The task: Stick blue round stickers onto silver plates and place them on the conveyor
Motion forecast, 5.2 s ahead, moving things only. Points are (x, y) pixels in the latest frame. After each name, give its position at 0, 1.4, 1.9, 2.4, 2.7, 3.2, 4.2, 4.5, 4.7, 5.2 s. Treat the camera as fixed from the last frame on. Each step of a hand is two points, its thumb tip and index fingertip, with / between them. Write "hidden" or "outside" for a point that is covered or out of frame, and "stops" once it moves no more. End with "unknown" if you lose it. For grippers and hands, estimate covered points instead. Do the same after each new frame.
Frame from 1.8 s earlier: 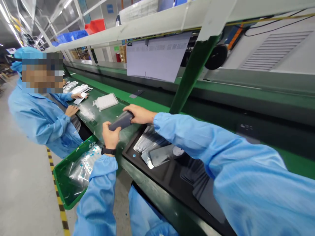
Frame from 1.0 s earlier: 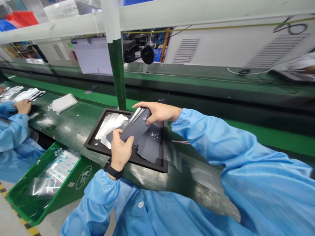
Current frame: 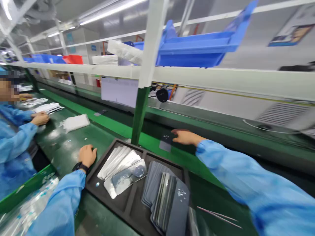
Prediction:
gray and silver plate: (100, 113) (99, 105) (99, 99) (125, 115) (152, 143) (147, 147) (148, 150) stops
gray and silver plate: (166, 142) (149, 131) (145, 131) (150, 126) (167, 120) (231, 165) (167, 174) (173, 166) (183, 181) (178, 186)
pink tweezers: (219, 216) (219, 216) (219, 216) (219, 216) (219, 216) (219, 216) (221, 176) (222, 166) outside (228, 206)
left hand: (97, 147)/(97, 147) (101, 109)/(97, 108) (98, 103)/(97, 101) (119, 125)/(119, 124) (147, 149)/(149, 146) (143, 150)/(140, 145) (168, 167)/(162, 159) (169, 170)/(176, 166) (189, 187)/(190, 179) (182, 181)/(181, 174)
right hand: (175, 143)/(169, 137) (149, 135)/(144, 131) (148, 135)/(139, 129) (155, 123)/(153, 122) (180, 116)/(175, 116) (269, 172)/(252, 170) (174, 160)/(172, 161) (237, 167)/(235, 166) (297, 202)/(288, 205) (235, 187)/(225, 193)

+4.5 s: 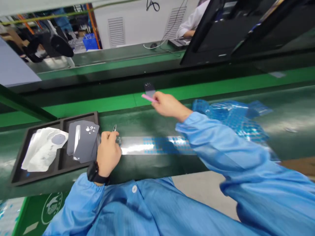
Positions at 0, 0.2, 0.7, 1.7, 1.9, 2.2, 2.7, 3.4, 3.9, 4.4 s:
gray and silver plate: (116, 136) (129, 139) (129, 141) (135, 149) stops
pink tweezers: (150, 99) (189, 108) (159, 121) (154, 122) (154, 122) (153, 121) (143, 125) stops
blue round sticker: hidden hidden hidden hidden hidden (146, 131) (136, 137) stops
left hand: (113, 144)/(118, 134) (132, 142)/(132, 133) (129, 137)/(127, 130) (138, 146)/(134, 138) (138, 145)/(134, 137) (135, 143)/(133, 136) (137, 145)/(133, 137) (138, 145)/(134, 139) (137, 145)/(135, 140) (136, 144)/(136, 141)
right hand: (152, 104)/(152, 102) (178, 113)/(175, 117) (154, 121)/(152, 125) (146, 124)/(149, 127) (146, 124)/(149, 127) (145, 123)/(149, 127) (135, 128)/(139, 131) stops

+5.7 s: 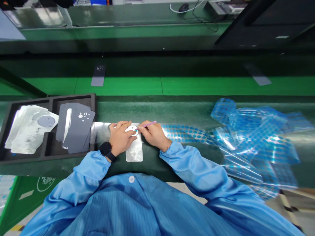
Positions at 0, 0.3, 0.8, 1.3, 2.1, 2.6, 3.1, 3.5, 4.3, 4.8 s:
gray and silver plate: (134, 144) (134, 143) (134, 143) (134, 143) (128, 118) (115, 83) (110, 78) (80, 69) stops
gray and silver plate: (98, 75) (98, 75) (98, 75) (98, 75) (98, 75) (71, 70) (85, 92) (107, 127) (135, 146) (135, 145)
pink tweezers: (147, 125) (148, 124) (148, 127) (148, 127) (160, 115) (160, 116) (122, 92) (136, 70) (161, 117) (158, 120)
blue round sticker: (136, 130) (137, 130) (136, 130) (136, 131) (130, 105) hidden hidden hidden hidden hidden
left hand: (135, 137)/(135, 135) (135, 137)/(135, 135) (135, 137)/(133, 132) (134, 137)/(132, 132) (128, 106)/(133, 95) (76, 78)/(69, 72) unknown
right hand: (139, 126)/(138, 131) (139, 126)/(138, 130) (139, 129)/(139, 133) (139, 129)/(138, 133) (155, 113)/(154, 117) (155, 113)/(152, 119) (115, 89)/(120, 96) (128, 67)/(131, 76) (150, 121)/(153, 124) (149, 123)/(151, 126)

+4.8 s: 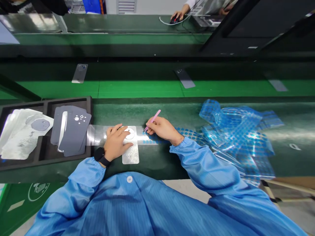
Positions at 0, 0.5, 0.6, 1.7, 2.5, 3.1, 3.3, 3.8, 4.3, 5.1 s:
pink tweezers: (152, 121) (150, 121) (143, 120) (141, 120) (143, 124) (145, 129) stops
blue round sticker: hidden (139, 135) (134, 134) stops
right hand: (144, 124)/(146, 127) (139, 122)/(143, 127) (135, 124)/(138, 128) (134, 124)/(135, 127) (135, 128)/(135, 130) (136, 131)/(136, 134) (135, 131)/(134, 134) (135, 131)/(134, 134) (135, 130)/(134, 133) (135, 132)/(134, 136)

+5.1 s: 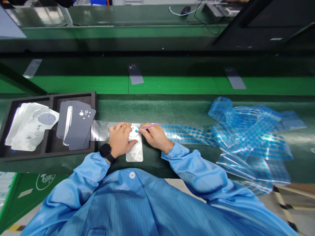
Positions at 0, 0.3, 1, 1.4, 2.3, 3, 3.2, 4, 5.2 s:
gray and silver plate: (134, 143) (134, 144) (127, 151) (139, 83) (135, 75) stops
gray and silver plate: (135, 74) (135, 74) (135, 74) (135, 74) (124, 143) (134, 147) (132, 147) stops
pink tweezers: (148, 127) (149, 124) (137, 120) (146, 55) (143, 140) (159, 121) (158, 121) (146, 119) (145, 121)
left hand: (135, 141)/(132, 132) (135, 141)/(132, 132) (135, 137)/(130, 127) (125, 131)/(125, 124) (123, 129)/(115, 115) (131, 141)/(133, 131) (131, 141)/(134, 132) (133, 143)/(133, 131) (133, 143)/(135, 138)
right hand: (139, 129)/(138, 133) (140, 127)/(139, 130) (136, 129)/(138, 127) (137, 71)/(140, 68) (143, 144)/(145, 147) (148, 125)/(150, 127) (149, 126)/(150, 128) (136, 124)/(138, 128) (137, 126)/(138, 128)

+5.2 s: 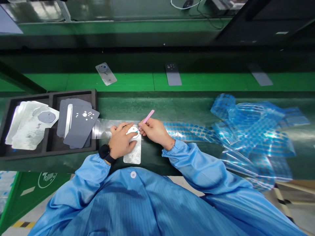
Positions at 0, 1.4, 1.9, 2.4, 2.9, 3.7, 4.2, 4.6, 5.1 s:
gray and silver plate: (132, 144) (132, 145) (132, 145) (132, 145) (133, 144) (133, 147) (147, 82) (141, 74) (141, 74)
gray and silver plate: (173, 74) (173, 74) (173, 74) (173, 74) (173, 74) (173, 74) (173, 74) (107, 65) (127, 144)
pink tweezers: (146, 119) (150, 130) (150, 133) (150, 132) (144, 131) (136, 128) (151, 52) (106, 81) (143, 132)
left hand: (135, 141)/(137, 136) (136, 140)/(136, 135) (136, 140)/(136, 135) (135, 140)/(133, 134) (137, 139)/(133, 134) (136, 140)/(132, 132) (129, 132)/(125, 126) (123, 130)/(121, 125) (125, 127)/(115, 113)
right hand: (138, 124)/(139, 126) (141, 131)/(139, 134) (141, 132)/(140, 135) (140, 131)/(139, 134) (139, 138)/(136, 137) (137, 135)/(136, 128) (141, 70)/(146, 65) (108, 82)/(109, 80) (142, 137)/(138, 135)

